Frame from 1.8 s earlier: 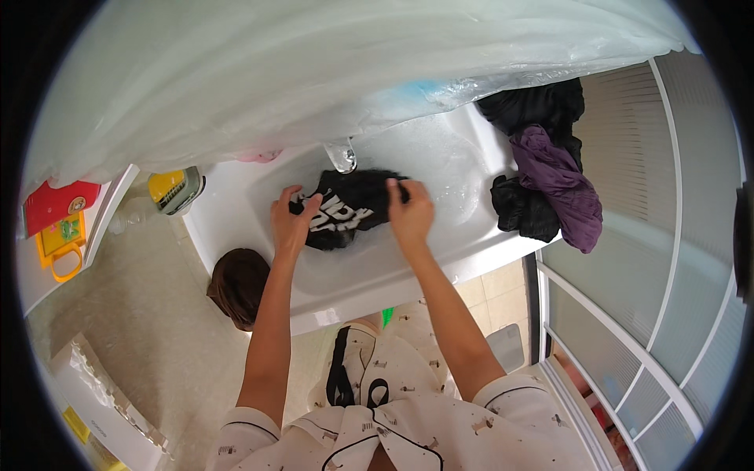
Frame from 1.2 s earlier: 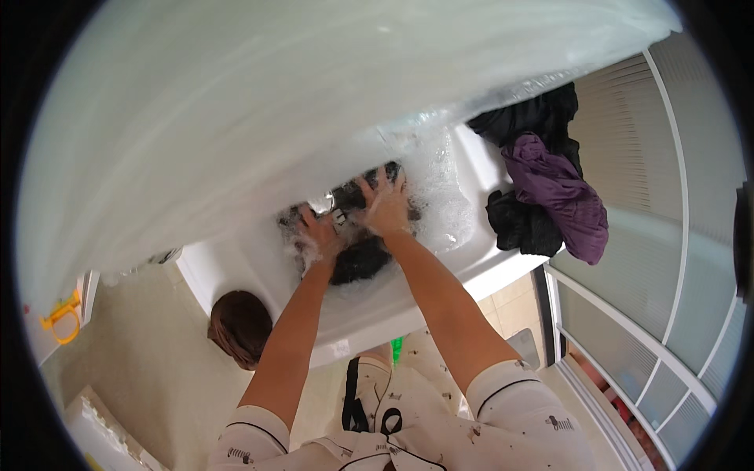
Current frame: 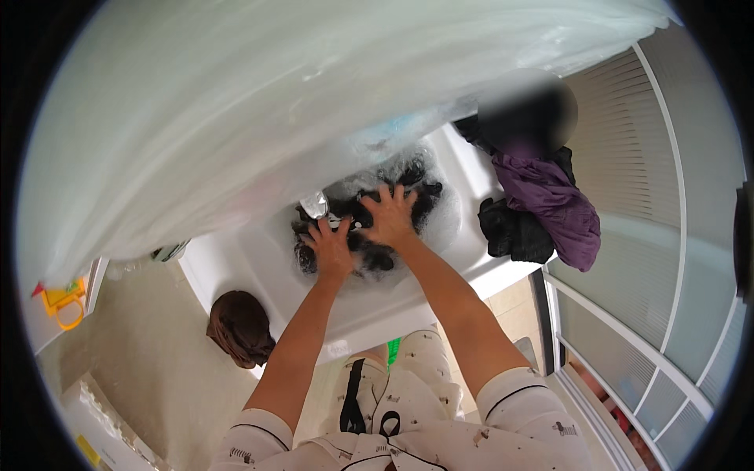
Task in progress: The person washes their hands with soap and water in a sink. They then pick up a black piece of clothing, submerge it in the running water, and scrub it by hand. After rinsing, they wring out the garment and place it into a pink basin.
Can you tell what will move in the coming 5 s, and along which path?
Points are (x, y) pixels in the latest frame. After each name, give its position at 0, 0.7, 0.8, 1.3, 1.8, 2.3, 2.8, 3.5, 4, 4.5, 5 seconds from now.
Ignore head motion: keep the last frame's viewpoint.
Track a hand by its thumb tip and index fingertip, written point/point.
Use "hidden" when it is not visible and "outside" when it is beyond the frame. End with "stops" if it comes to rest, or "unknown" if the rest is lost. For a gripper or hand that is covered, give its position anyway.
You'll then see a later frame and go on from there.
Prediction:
black garment with white lettering: (360, 219) (344, 226) (332, 233) (366, 230) (372, 251) (372, 241) (375, 224) (366, 271) (319, 235) (335, 259) (363, 284)
left hand: (356, 255)/(346, 220) (303, 232)/(333, 230) (297, 235)/(330, 231) (318, 246)/(349, 221) (316, 264)/(373, 250) (314, 255)/(322, 235) (360, 250)/(340, 239) (395, 380)/(401, 371) (397, 315)/(397, 309) (398, 299)/(394, 302) (340, 347)/(328, 323)
right hand: (361, 234)/(363, 203) (330, 277)/(325, 259) (324, 291)/(316, 271) (402, 189)/(394, 184) (352, 279)/(352, 263) (381, 218)/(373, 223) (356, 204)/(345, 216) (289, 305)/(322, 316) (313, 284)/(330, 283) (336, 281)/(345, 286) (347, 268)/(328, 268)

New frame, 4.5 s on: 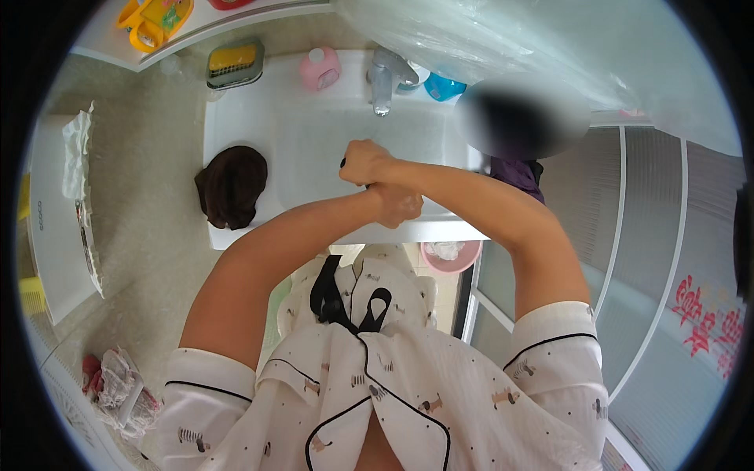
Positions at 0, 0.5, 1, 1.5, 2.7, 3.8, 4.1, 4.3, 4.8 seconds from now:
black garment with white lettering: (345, 165) (381, 176) (466, 197) (477, 283) (460, 252) stops
dark brown garment: (232, 186) (232, 186) (232, 186) (232, 186) (281, 186) (376, 155) (381, 159) (386, 161) (381, 153)
left hand: (391, 207)/(387, 209) (368, 194)/(375, 168) (471, 150)/(465, 160) (449, 192)/(441, 192) (258, 164)/(260, 160) (362, 164)/(353, 149) (332, 145)/(329, 145) (314, 119)/(311, 125) (298, 120)/(289, 124)
right hand: (354, 170)/(359, 178) (405, 141)/(384, 140) (499, 266)/(512, 245) (488, 301)/(500, 292) (311, 190)/(321, 171) (391, 166)/(393, 152) (440, 166)/(433, 158) (471, 165)/(465, 157) (464, 146)/(459, 142)

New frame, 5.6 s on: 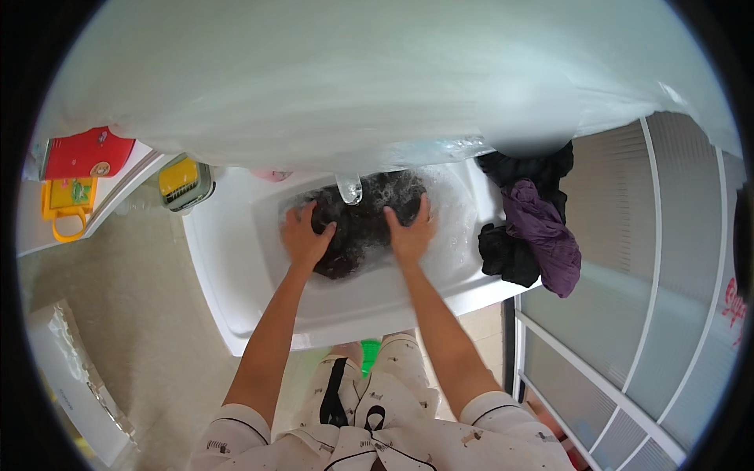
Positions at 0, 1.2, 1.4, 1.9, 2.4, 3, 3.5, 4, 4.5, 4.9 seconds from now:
dark brown garment: (356, 224) (357, 248) (356, 240) (327, 250) (352, 233) (354, 234) (341, 256) (351, 227) (365, 235) (362, 237)
left hand: (334, 226)/(313, 205) (358, 226)/(344, 205) (346, 230)/(335, 206) (293, 221)/(313, 211) (328, 243)/(301, 227) (350, 216)/(335, 200) (314, 215)/(334, 214) (365, 244)/(343, 221) (351, 212)/(337, 200) (312, 208)/(313, 213)
right hand: (384, 212)/(416, 192) (364, 225)/(384, 197) (366, 233)/(388, 212) (321, 263)/(332, 240) (391, 211)/(404, 195) (369, 216)/(376, 186) (333, 225)/(345, 224) (369, 236)/(384, 205) (390, 203)/(407, 183) (407, 223)/(415, 217)

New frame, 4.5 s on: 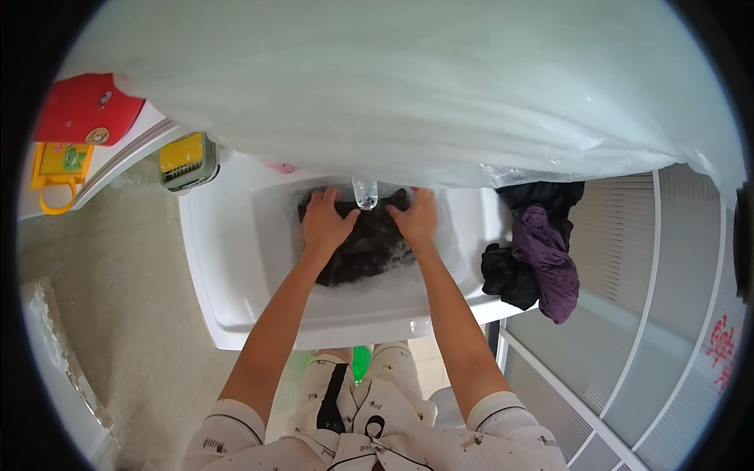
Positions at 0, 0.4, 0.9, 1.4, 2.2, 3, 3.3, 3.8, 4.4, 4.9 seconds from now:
dark brown garment: (363, 239) (359, 240) (329, 324) (363, 268) (360, 291) (370, 251) (367, 230) (364, 220) outside (364, 240)
left hand: (351, 214)/(338, 200) (312, 206)/(311, 211) (162, 234)/(154, 229) (310, 253)/(305, 228) (221, 317)/(198, 278) (319, 275)/(322, 249) (355, 246)/(351, 218) (317, 246)/(314, 220) unknown
right hand: (391, 209)/(410, 190) (407, 231)/(415, 225) (489, 286)/(516, 291) (429, 298)/(420, 254) (513, 258)/(493, 234) (405, 278)/(404, 242) (375, 248)/(384, 218) (386, 243)/(381, 214) unknown

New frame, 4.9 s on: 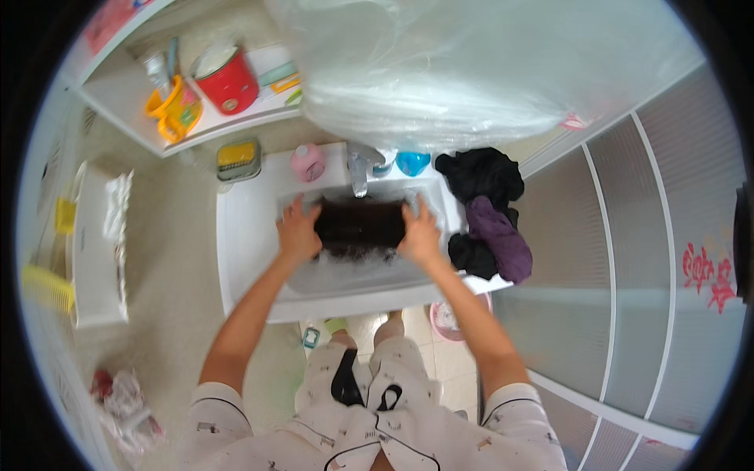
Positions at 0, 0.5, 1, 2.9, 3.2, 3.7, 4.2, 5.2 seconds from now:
dark brown garment: (359, 227) (348, 241) (354, 224) (351, 234) (342, 207) (339, 225) (343, 236) (327, 244)
left hand: (311, 234)/(320, 208) (360, 244)/(346, 222) (320, 230)/(318, 201) (320, 243)/(326, 222) (265, 178)/(281, 137) (271, 194)/(279, 187) (346, 250)/(348, 264) (323, 231)/(333, 232)
right hand: (404, 240)/(402, 208) (360, 248)/(369, 225) (395, 232)/(391, 201) (387, 241)/(379, 217) (434, 180)/(420, 126) (410, 206)/(389, 192) (381, 231)/(396, 228) (338, 251)/(346, 238)

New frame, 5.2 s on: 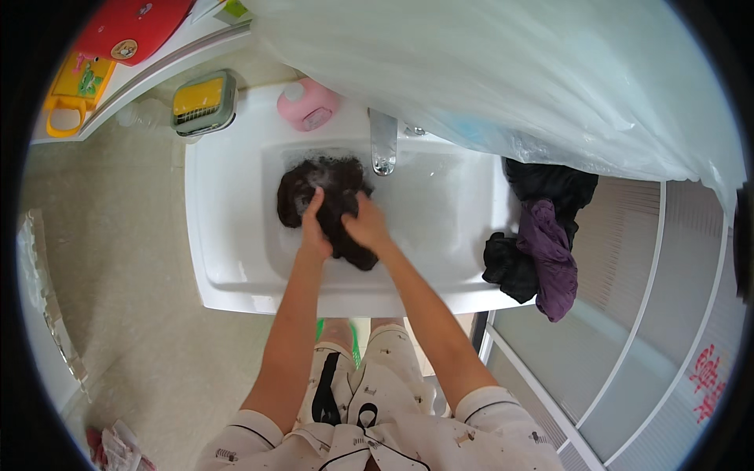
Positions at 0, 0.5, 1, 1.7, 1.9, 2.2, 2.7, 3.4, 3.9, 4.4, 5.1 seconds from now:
dark brown garment: (330, 206) (338, 205) (320, 210) (335, 222) (342, 219) (348, 211) (346, 219) (366, 226) (358, 214) (333, 210) (364, 203)
left hand: (326, 192)/(339, 190) (325, 202)/(333, 201) (301, 179)/(321, 176) (312, 172)/(329, 176) (309, 189)/(324, 185) (322, 190)/(312, 187) (334, 168)/(346, 168) (371, 200)/(368, 175) (341, 202)/(334, 198) (320, 199)/(328, 191) (356, 218)/(342, 182)
right hand: (344, 216)/(355, 197) (353, 197)/(371, 203) (303, 232)/(318, 218) (322, 215)/(328, 184) (310, 217)/(320, 200) (357, 184)/(381, 170) (333, 202)/(355, 176) (376, 192)/(389, 176) (379, 200)/(387, 185) (364, 189)/(374, 189) (381, 207)/(404, 175)

